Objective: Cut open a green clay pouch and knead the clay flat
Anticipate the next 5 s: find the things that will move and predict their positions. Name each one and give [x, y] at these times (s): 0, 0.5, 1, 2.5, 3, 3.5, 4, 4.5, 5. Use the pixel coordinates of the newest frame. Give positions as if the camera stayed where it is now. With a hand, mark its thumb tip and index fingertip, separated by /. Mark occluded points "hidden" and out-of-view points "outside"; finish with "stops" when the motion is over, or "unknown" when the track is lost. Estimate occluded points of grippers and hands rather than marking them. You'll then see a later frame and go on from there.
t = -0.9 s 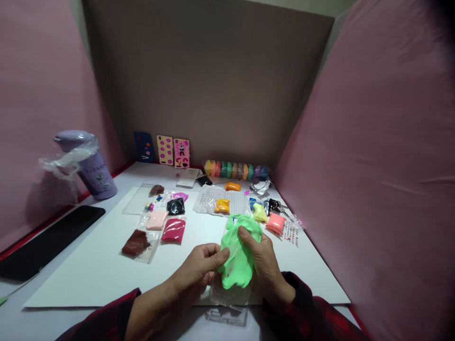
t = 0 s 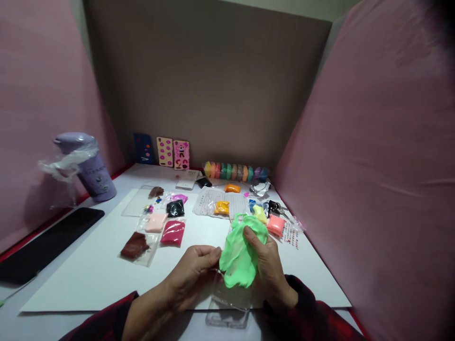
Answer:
left hand: [225, 245]/[228, 263] [227, 253]/[224, 264] [226, 251]/[226, 264] [225, 247]/[221, 260] [228, 253]/[222, 260] [229, 254]/[223, 264] [230, 258]/[222, 263] [228, 253]/[221, 262] [229, 263]/[223, 264]

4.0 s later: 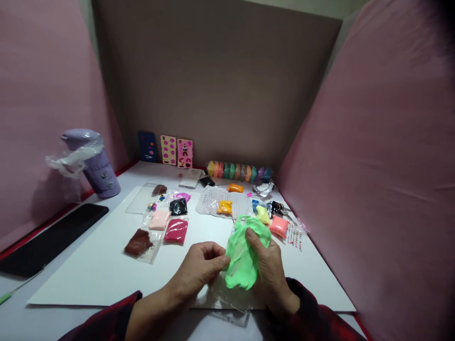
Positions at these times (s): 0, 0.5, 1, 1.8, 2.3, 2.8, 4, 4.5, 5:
clear phone case covered with green clay: [244, 254] [243, 255] [246, 253] [240, 261] [237, 267] [236, 269] stops
left hand: [234, 258]/[226, 263] [232, 252]/[224, 262] [233, 262]/[226, 263] [228, 244]/[228, 254] [227, 244]/[221, 256] [231, 251]/[224, 255] [228, 245]/[224, 250] [227, 253]/[224, 249] [225, 242]/[223, 255]
right hand: [248, 228]/[246, 229] [248, 228]/[245, 228] [251, 226]/[249, 228] [243, 233]/[241, 235] [239, 239]/[237, 242] [238, 240]/[235, 242] [235, 244]/[232, 244] stops

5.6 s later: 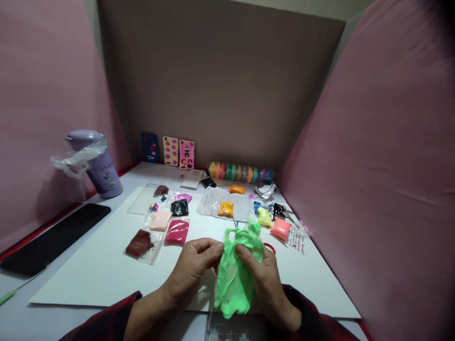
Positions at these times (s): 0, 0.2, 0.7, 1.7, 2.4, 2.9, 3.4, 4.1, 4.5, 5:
clear phone case covered with green clay: [237, 274] [236, 273] [235, 274] [232, 279] [231, 281] [232, 283] [233, 279] [237, 275] stops
left hand: [225, 244]/[225, 258] [225, 242]/[224, 262] [224, 243]/[224, 258] [219, 239]/[223, 251] [225, 245]/[220, 252] [223, 247]/[219, 253] [227, 247]/[222, 254] [225, 248]/[228, 253] stops
right hand: [237, 245]/[233, 247] [237, 245]/[233, 245] [237, 246]/[233, 245] [233, 249]/[229, 248] [231, 253]/[228, 253] [230, 254]/[227, 253] [234, 250]/[229, 251] [238, 245]/[233, 243] stops

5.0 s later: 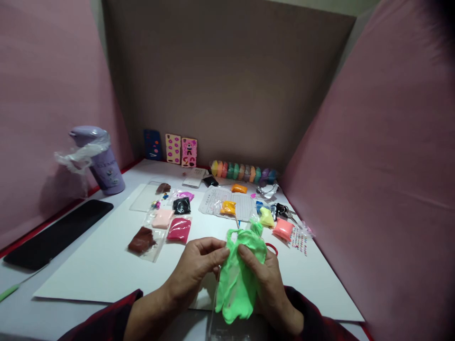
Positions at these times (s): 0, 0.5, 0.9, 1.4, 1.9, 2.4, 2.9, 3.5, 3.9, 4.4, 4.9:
clear phone case covered with green clay: [238, 276] [239, 274] [238, 274] [238, 274] [237, 274] [236, 276] [232, 282] [231, 285] [230, 284] [232, 282] [228, 289]
right hand: [240, 245]/[236, 244] [242, 245]/[237, 244] [242, 245]/[236, 245] [241, 245]/[236, 245] [241, 246]/[237, 247] [238, 247]/[234, 248] [236, 253]/[232, 253] [235, 257]/[230, 255] [235, 258]/[228, 250] [247, 253]/[234, 246] [251, 257]/[243, 249]

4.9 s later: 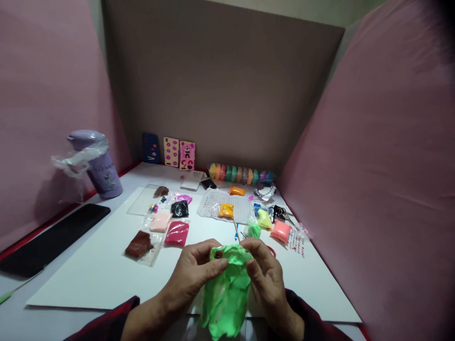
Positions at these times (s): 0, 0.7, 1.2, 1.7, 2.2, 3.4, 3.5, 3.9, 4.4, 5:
clear phone case covered with green clay: [227, 292] [225, 296] [223, 298] [224, 299] [223, 302] [224, 304] [224, 305] [224, 305] [222, 303] [223, 297]
left hand: [230, 260]/[230, 262] [233, 259]/[237, 270] [235, 263]/[239, 274] [236, 265]/[240, 274] [238, 269]/[241, 271] [227, 243]/[232, 271] [228, 244]/[232, 271] [230, 249]/[227, 273] [229, 249]/[221, 271] [224, 243]/[231, 261]
right hand: [249, 260]/[242, 251] [241, 265]/[239, 246] [244, 267]/[235, 257] [237, 252]/[242, 262] [232, 252]/[236, 258] [235, 252]/[234, 261] [234, 253]/[233, 261] [230, 253]/[235, 259] [232, 255]/[233, 256] [243, 249]/[237, 251]

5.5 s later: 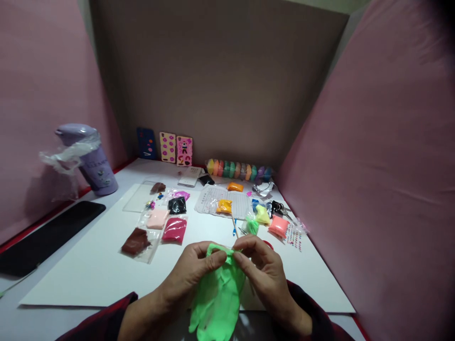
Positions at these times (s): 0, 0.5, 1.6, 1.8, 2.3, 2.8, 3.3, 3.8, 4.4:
clear phone case covered with green clay: [218, 293] [216, 292] [215, 292] [215, 292] [212, 292] [212, 289] [212, 288] [211, 290] [213, 282]
left hand: [228, 253]/[230, 258] [224, 245]/[225, 254] [225, 247]/[223, 258] [225, 247]/[224, 258] [221, 246]/[221, 258] [218, 242]/[221, 252] [217, 240]/[218, 249] [216, 239]/[215, 253] [218, 238]/[219, 247]
right hand: [236, 253]/[236, 251] [248, 249]/[242, 249] [241, 263]/[230, 255] [242, 262]/[234, 250] [236, 270]/[227, 256] [240, 273]/[231, 256] [240, 282]/[230, 272] [237, 285]/[227, 272] [234, 253]/[234, 273]

